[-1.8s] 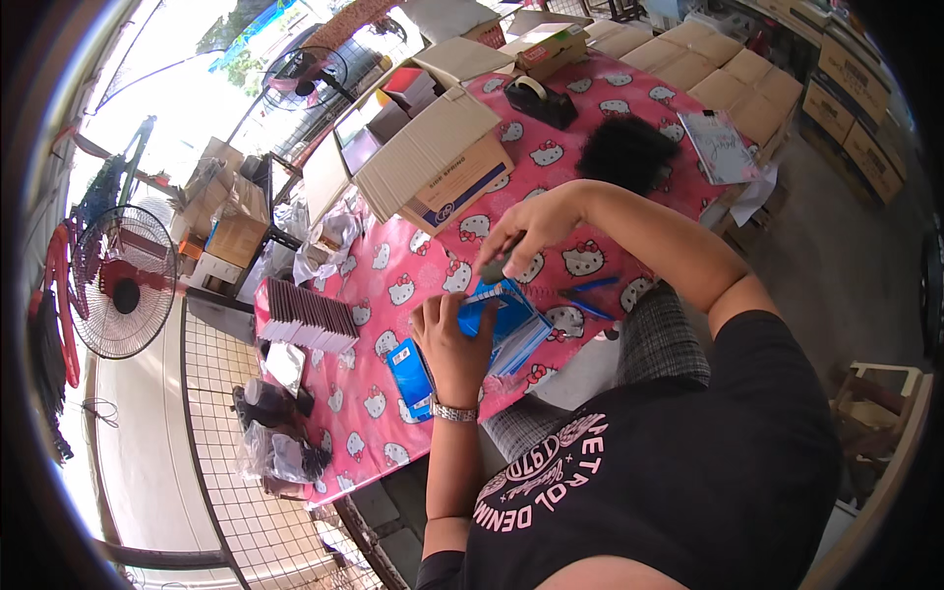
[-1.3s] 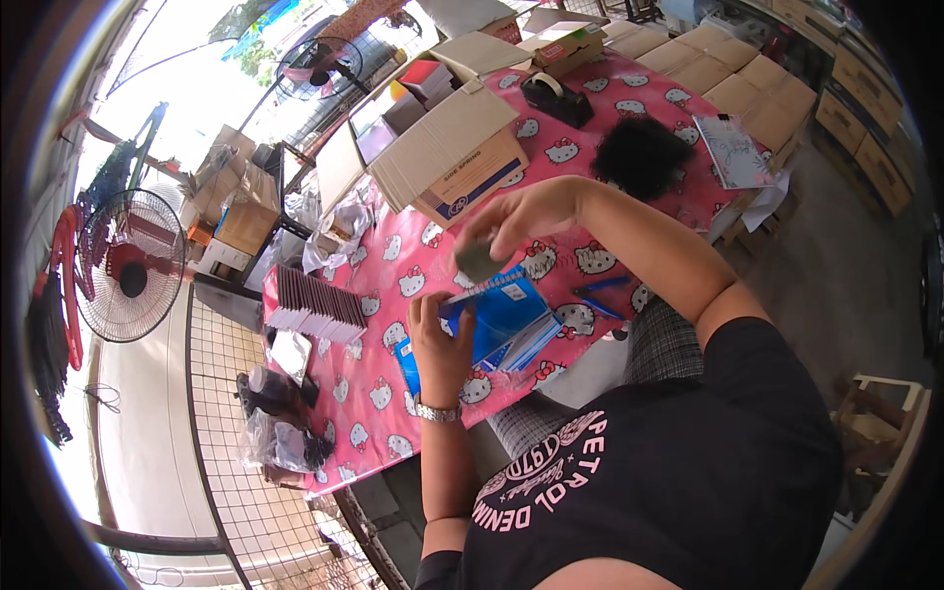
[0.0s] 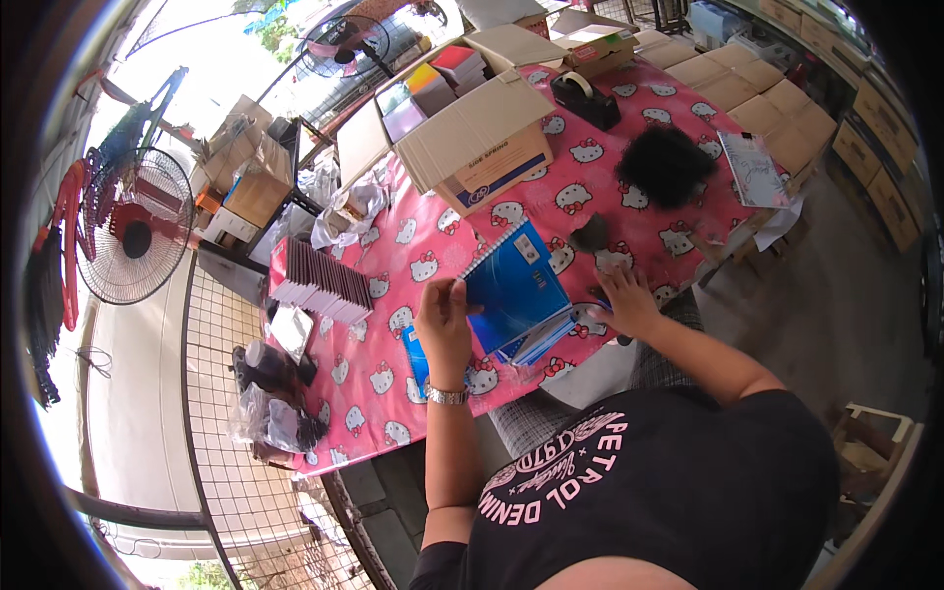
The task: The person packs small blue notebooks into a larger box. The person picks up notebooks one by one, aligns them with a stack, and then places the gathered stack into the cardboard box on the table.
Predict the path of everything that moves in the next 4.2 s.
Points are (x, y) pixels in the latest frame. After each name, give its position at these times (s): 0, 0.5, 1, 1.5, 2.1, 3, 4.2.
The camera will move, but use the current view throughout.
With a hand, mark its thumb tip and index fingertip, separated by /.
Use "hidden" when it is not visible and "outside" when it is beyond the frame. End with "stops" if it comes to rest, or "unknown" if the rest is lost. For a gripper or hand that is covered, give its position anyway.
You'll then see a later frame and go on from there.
dark green rubber pad: (590, 233) (590, 233) (590, 233) (590, 233) (590, 233) hidden (564, 234)
blue-handled pliers: (599, 298) (507, 307) (496, 318) (609, 300) stops
small blue notebook: (513, 286) (504, 269) (448, 270) (424, 355) stops
small blue notebook: hidden hidden (508, 311) (508, 311) (511, 297) (528, 286) (517, 292)
left hand: (460, 283)/(455, 281) (468, 291)/(462, 288) (438, 303)/(432, 292) (409, 328)/(405, 312) (515, 319)/(520, 299) (522, 280)/(516, 270) (519, 292)/(496, 280)
right hand: (594, 305)/(598, 265) (516, 330)/(501, 284) (509, 314)/(491, 313) (595, 269)/(594, 249) (634, 188)/(633, 178) (556, 255)/(542, 249) (554, 244)/(557, 229)

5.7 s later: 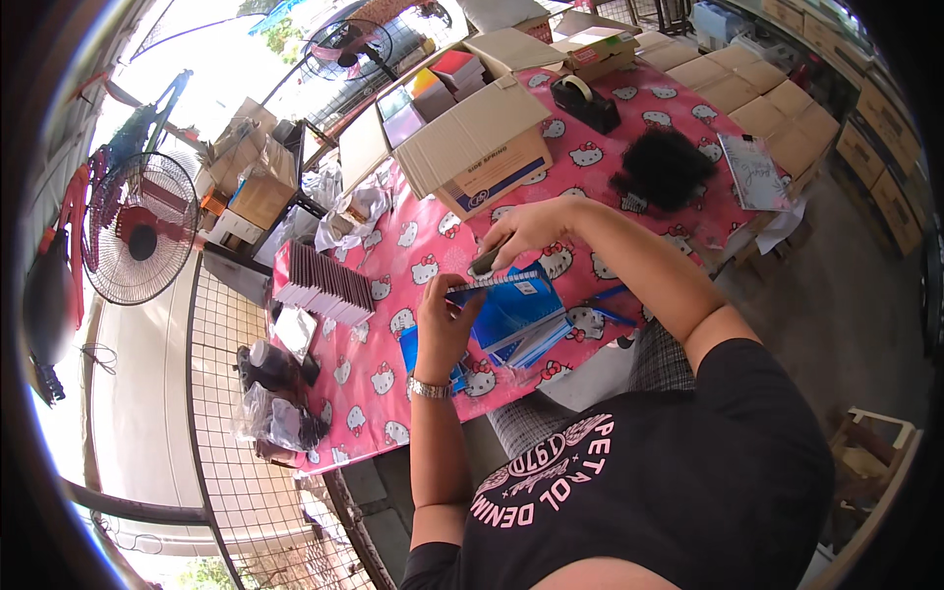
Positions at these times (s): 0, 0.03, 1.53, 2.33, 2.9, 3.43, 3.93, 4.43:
dark green rubber pad: (485, 261) (495, 249) (596, 228) (596, 228) (596, 228) (596, 228) (596, 228) (562, 230)
blue-handled pliers: (606, 304) (606, 304) (484, 315) (627, 290) stops
small blue notebook: (510, 299) (511, 300) (466, 267) (427, 352) stops
small blue notebook: hidden hidden (513, 292) (519, 297) (529, 295) (526, 294) (541, 297) (511, 296)
left hand: (481, 296)/(464, 282) (480, 295)/(464, 282) (444, 311)/(437, 302) (538, 335)/(534, 314) (509, 308)/(514, 290) (517, 278)/(506, 270) (528, 276)/(520, 260) (522, 287)/(498, 276)
right hand: (503, 265)/(483, 257) (510, 257)/(494, 246) (499, 320)/(494, 306) (634, 204)/(633, 198) (564, 247)/(545, 237) (551, 268)/(533, 261) (534, 257)/(523, 248) (560, 239)/(558, 218)

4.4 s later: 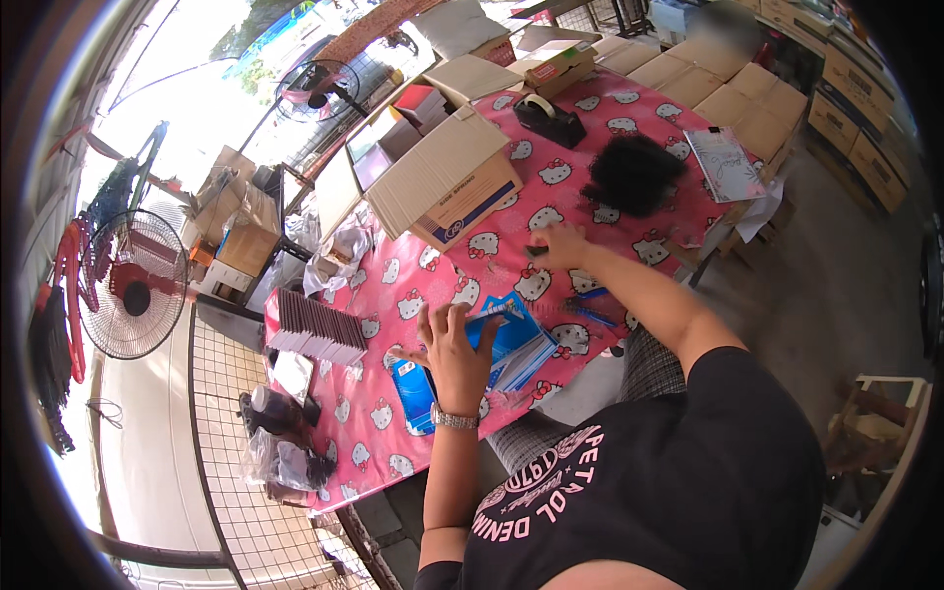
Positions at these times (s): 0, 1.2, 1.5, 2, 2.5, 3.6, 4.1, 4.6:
dark green rubber pad: (538, 251) (542, 276) (535, 272) (520, 265) (500, 254) (517, 258) (557, 262) (557, 262)
blue-handled pliers: (588, 304) (588, 304) (588, 304) (588, 304) (588, 304) (588, 304) (581, 315) (472, 357)
small blue notebook: (488, 326) (490, 325) (489, 314) (486, 324) (485, 326) (495, 324) (491, 292) (471, 295)
left hand: (500, 315)/(475, 307) (495, 313)/(476, 306) (495, 310)/(476, 301) (493, 318)/(476, 310) (494, 320)/(471, 311) (464, 315)/(451, 305) (459, 315)/(458, 313) (454, 334)/(446, 327)
right hand: (537, 260)/(533, 239) (494, 291)/(503, 278) (506, 306)/(501, 283) (500, 300)/(502, 290) (523, 257)/(498, 260) (527, 281)/(520, 259) (590, 327)/(593, 281) (507, 372)/(491, 330)

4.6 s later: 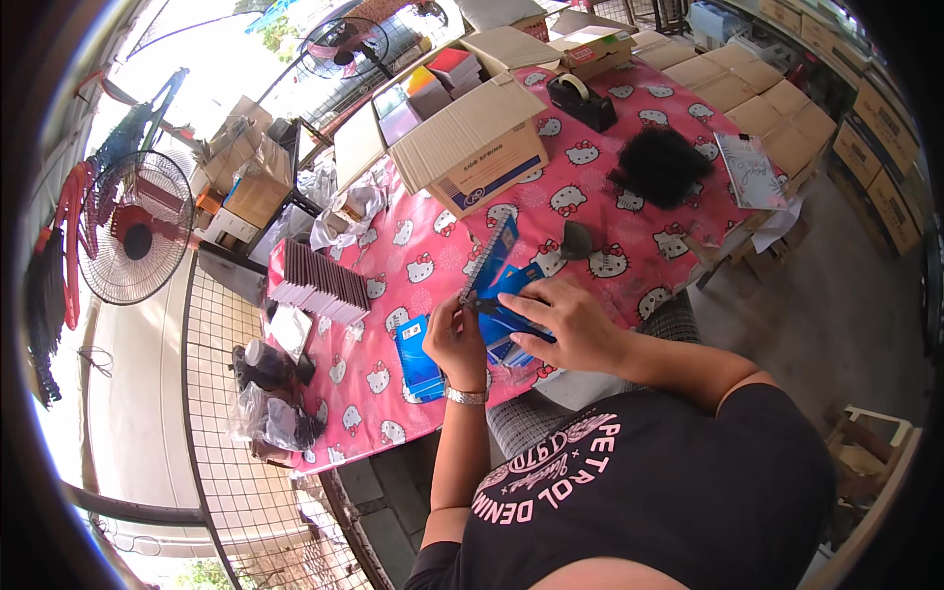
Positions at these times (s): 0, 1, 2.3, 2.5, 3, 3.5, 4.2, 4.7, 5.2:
dark green rubber pad: (577, 240) (577, 240) (577, 240) (577, 240) (532, 231) (520, 260) (477, 264) (522, 235) (578, 231)
blue-handled pliers: (509, 314) (610, 297) (610, 297) (610, 297) (610, 297) (610, 297) (610, 297) (610, 297) (593, 293)
small blue notebook: (491, 263) (417, 348) stops
small blue notebook: (515, 288) (514, 292) (536, 285) (531, 291) (519, 298) (516, 297) (512, 295) stops
left hand: (466, 302)/(460, 293) (524, 321)/(520, 303) (526, 288)/(518, 269) (523, 294)/(514, 276) (511, 297)/(497, 279) (505, 296)/(490, 283) (476, 293)/(464, 277) (472, 291)/(459, 278) (461, 288)/(457, 281)
right hand: (520, 345)/(507, 300) (611, 217)/(613, 207) (538, 271)/(526, 253) (543, 242)/(532, 227) (528, 241)/(527, 256) (526, 274)/(513, 266) (484, 265)/(476, 265) (528, 247)/(529, 230) (595, 308)/(598, 273)

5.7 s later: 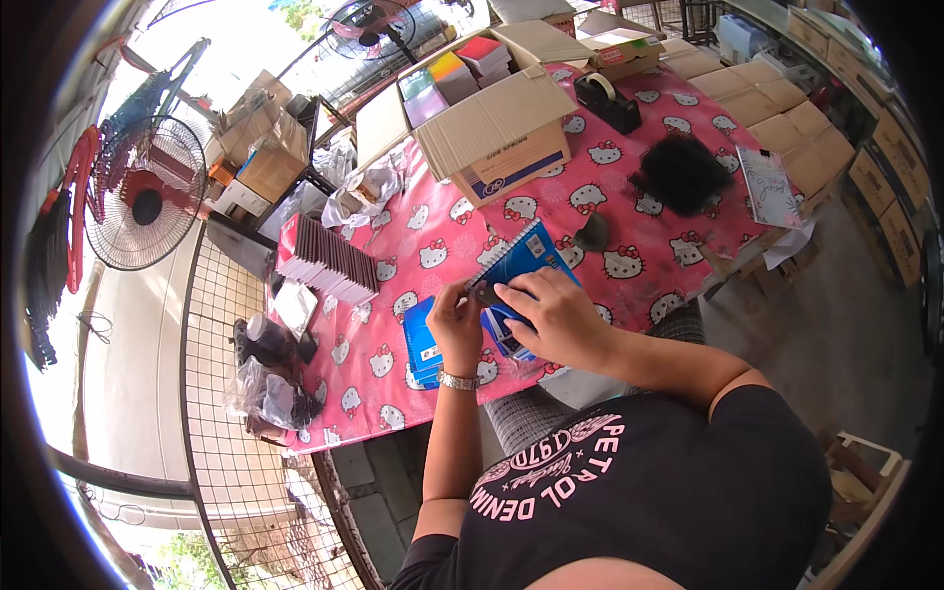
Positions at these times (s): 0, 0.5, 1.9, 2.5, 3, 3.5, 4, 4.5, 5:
dark green rubber pad: (593, 232) (593, 232) (593, 232) (593, 232) (593, 232) (573, 238) (539, 270) (534, 247) (499, 267)
blue-handled pliers: (503, 302) (609, 268) hidden hidden hidden (625, 291) stops
small blue notebook: (521, 267) (416, 331) stops
left hand: (473, 292)/(469, 281) (401, 351)/(393, 351) (534, 292)/(520, 276) (538, 289)/(524, 281) (526, 304)/(522, 289) (519, 309)/(516, 293) (533, 298)/(513, 280) (521, 296)/(503, 280) (493, 295)/(480, 281)
right hand: (509, 328)/(500, 288) (603, 281)/(605, 258) (564, 270)/(551, 259) (558, 282)/(547, 280) (552, 301)/(534, 270) (568, 253)/(570, 235) (554, 262)/(526, 259) (545, 266)/(516, 260) (517, 273)/(498, 265)

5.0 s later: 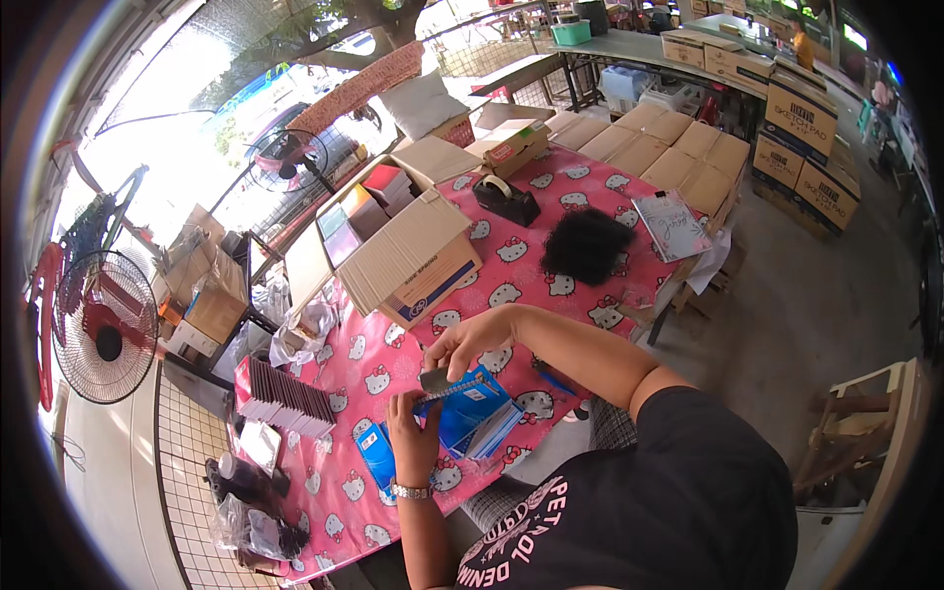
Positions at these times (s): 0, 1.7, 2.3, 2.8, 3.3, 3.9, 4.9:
dark green rubber pad: (435, 381) (521, 321) stops
blue-handled pliers: (552, 375) (446, 415) (477, 389) (551, 378) (551, 378) (551, 378) hidden
small blue notebook: (468, 406) (445, 382) (375, 394) (393, 444) stops
left hand: (437, 405)/(422, 395) (422, 409)/(415, 398) (370, 419)/(364, 413) (381, 406)/(370, 395) (468, 414)/(468, 399) (459, 390)/(453, 383) (472, 391)/(463, 381)
right hand: (452, 382)/(436, 378) (462, 428)/(443, 399) (472, 402)/(457, 376) (571, 282)/(572, 274) (564, 272)/(558, 265) (500, 354)/(485, 355) (475, 381)/(464, 365)

